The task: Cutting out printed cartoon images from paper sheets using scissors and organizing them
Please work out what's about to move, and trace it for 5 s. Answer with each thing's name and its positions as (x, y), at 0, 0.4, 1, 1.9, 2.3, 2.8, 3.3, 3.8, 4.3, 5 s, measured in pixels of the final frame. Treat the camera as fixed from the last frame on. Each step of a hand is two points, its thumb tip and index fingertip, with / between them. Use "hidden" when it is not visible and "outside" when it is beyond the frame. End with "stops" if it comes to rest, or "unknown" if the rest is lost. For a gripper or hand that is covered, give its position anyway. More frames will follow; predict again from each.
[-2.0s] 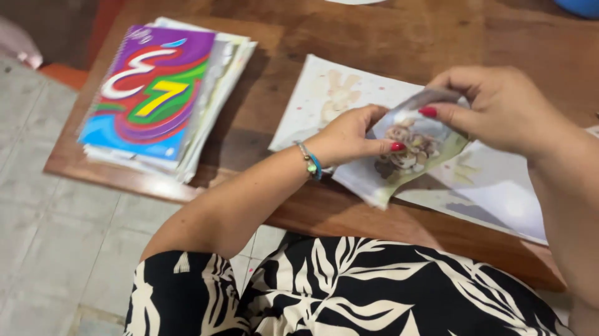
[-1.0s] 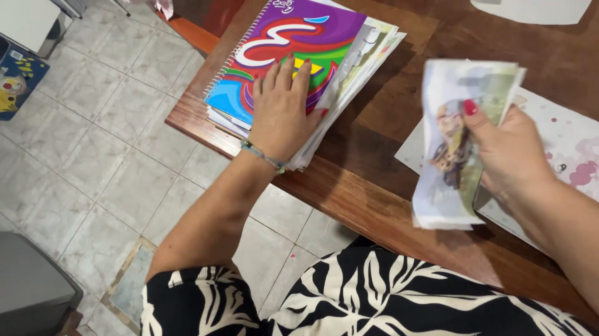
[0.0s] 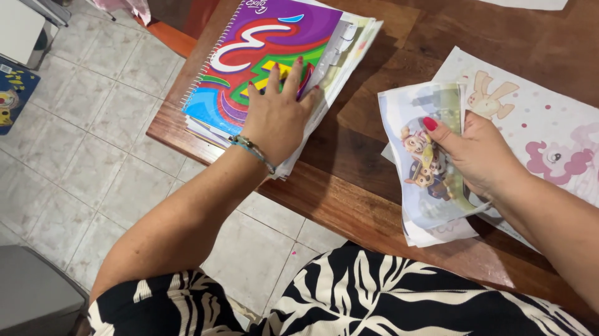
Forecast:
bunch of Paw Patrol cutouts: (429, 165) (427, 166) (425, 165) (426, 165) (426, 166) (428, 168) (408, 140) (380, 112) (359, 85) (288, 98)
colorful spiral notebook: (262, 63) (261, 66) (236, 52) (243, 54) (235, 52) (226, 13) outside outside hidden hidden
left hand: (298, 115)/(318, 87) (300, 119)/(318, 88) (262, 79)/(289, 51) (286, 97)/(277, 82) (261, 84)/(261, 70) (228, 8)/(210, 13) (230, 2)/outside (249, 34)/(256, 35) (224, 22)/(241, 31) (229, 46)/(239, 55)
right hand: (428, 123)/(423, 119) (425, 126)/(422, 125) (423, 126)/(418, 125) (423, 127)/(421, 126) (422, 126)/(425, 129) (427, 128)/(430, 132) (403, 105)/(399, 112) (382, 89)/(387, 89) (346, 65)/(349, 64) (298, 52)/(300, 29)

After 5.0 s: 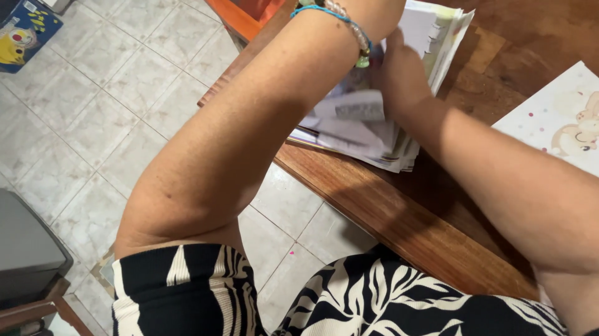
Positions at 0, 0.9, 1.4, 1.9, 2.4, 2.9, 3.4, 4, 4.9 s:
colorful spiral notebook: hidden (338, 56) (337, 49) (332, 32) (340, 53) (324, 50) (329, 49) (357, 62) (384, 75)
polka-dot pony print sheet: (566, 121) (566, 121) (566, 121) (566, 121) (566, 121) (566, 121) (566, 121) (566, 121) outside
left hand: (320, 39)/(330, 50) (413, 55)/(423, 51) (407, 41)/(414, 49) (402, 19)/(403, 30) (402, 61)/(407, 60) (395, 57)/(405, 65) (397, 60)/(407, 69) (418, 75)/(417, 76) (553, 101)/(545, 93)
right hand: (380, 60)/(388, 37) (384, 67)/(383, 70) (407, 48)/(408, 48) (363, 62)/(371, 12) (361, 77)/(366, 37) (358, 121)/(356, 92) (337, 141)/(333, 122) (389, 228)/(385, 229) unknown

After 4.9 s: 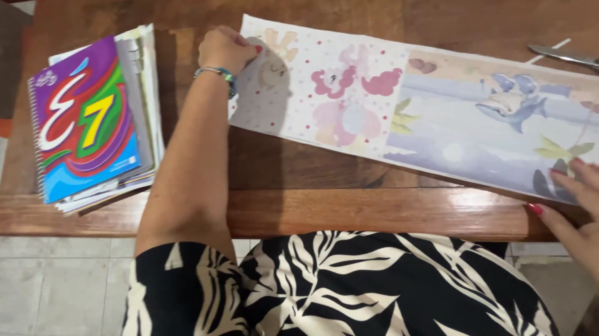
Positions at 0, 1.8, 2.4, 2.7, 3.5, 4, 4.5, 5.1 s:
polka-dot pony print sheet: (316, 86) (330, 66) (314, 69) stops
shark beach print sheet: hidden (506, 38) (490, 40) (490, 39) (487, 40) stops
black-handled scissors: (571, 58) outside (452, 165) (454, 161) (449, 160) (447, 159) (449, 152) (445, 138)
left hand: (255, 50)/(246, 48) (409, 123)/(414, 107) (404, 130)/(411, 114) (407, 132)/(413, 116) (405, 128)/(412, 115) (405, 126)/(410, 116) (408, 128)/(413, 115) (410, 128)/(417, 113)

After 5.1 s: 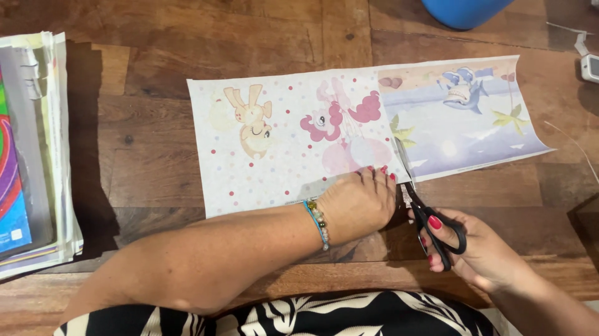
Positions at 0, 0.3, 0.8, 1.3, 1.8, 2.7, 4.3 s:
shark beach print sheet: (459, 117) (459, 117) (461, 117) (458, 115) (459, 116) (454, 112) (453, 104)
black-handled scissors: (418, 205) (418, 205) (419, 183) (418, 183) (426, 173) (423, 164) (411, 135)
left hand: (385, 193)/(391, 177) (385, 192)/(390, 176) (389, 193)/(394, 176) (391, 193)/(395, 175) (392, 192)/(397, 176) (394, 192)/(399, 176) (399, 187)/(403, 173)
right hand: (432, 223)/(413, 219) (430, 223)/(412, 216) (432, 193)/(420, 202) (427, 195)/(419, 201) (429, 178)/(422, 191) (422, 170)/(418, 178) (410, 138)/(400, 149)

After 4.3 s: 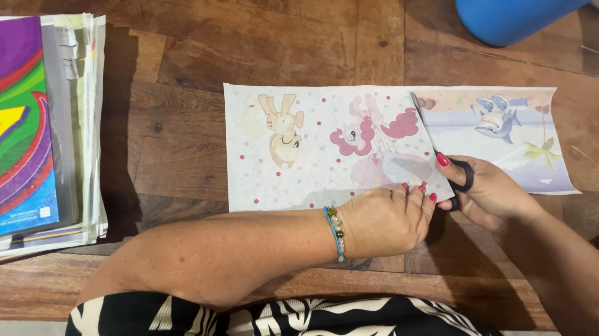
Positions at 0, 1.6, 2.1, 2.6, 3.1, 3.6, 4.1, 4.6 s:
polka-dot pony print sheet: (329, 147) (327, 145) (327, 151) (282, 130) (337, 99) (348, 103) (363, 106) (340, 119)
shark beach print sheet: (496, 138) (584, 202) stops

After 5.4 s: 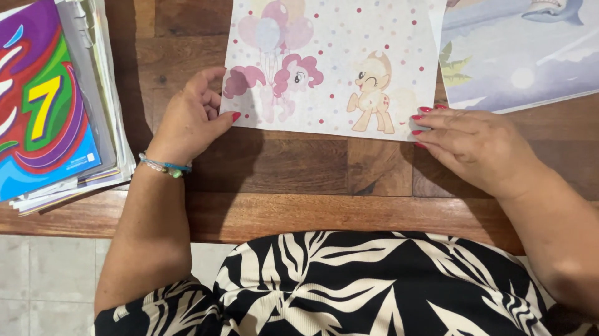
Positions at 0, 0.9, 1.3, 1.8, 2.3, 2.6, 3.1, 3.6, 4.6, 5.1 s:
polka-dot pony print sheet: (331, 62) (331, 63) (332, 65) (333, 64) (333, 60) (337, 57) (335, 66) (340, 47) (295, 50) (344, 50)
shark beach print sheet: (524, 51) (524, 51) (524, 51) (524, 51) (515, 52) (516, 46) (528, 36) (541, 24) (429, 16) outside
left hand: (233, 116)/(226, 75) (231, 118)/(227, 77) (232, 117)/(225, 77) (232, 117)/(225, 78) (232, 117)/(224, 75) (233, 118)/(225, 75) (226, 129)/(221, 78) (190, 97)/(173, 91) (302, 111)/(310, 94) (281, 120)/(301, 102)
right hand: (419, 146)/(417, 140) (425, 154)/(422, 146) (427, 155)/(425, 151) (437, 159)/(430, 152) (496, 117)/(495, 77) (498, 98)/(493, 72) unknown

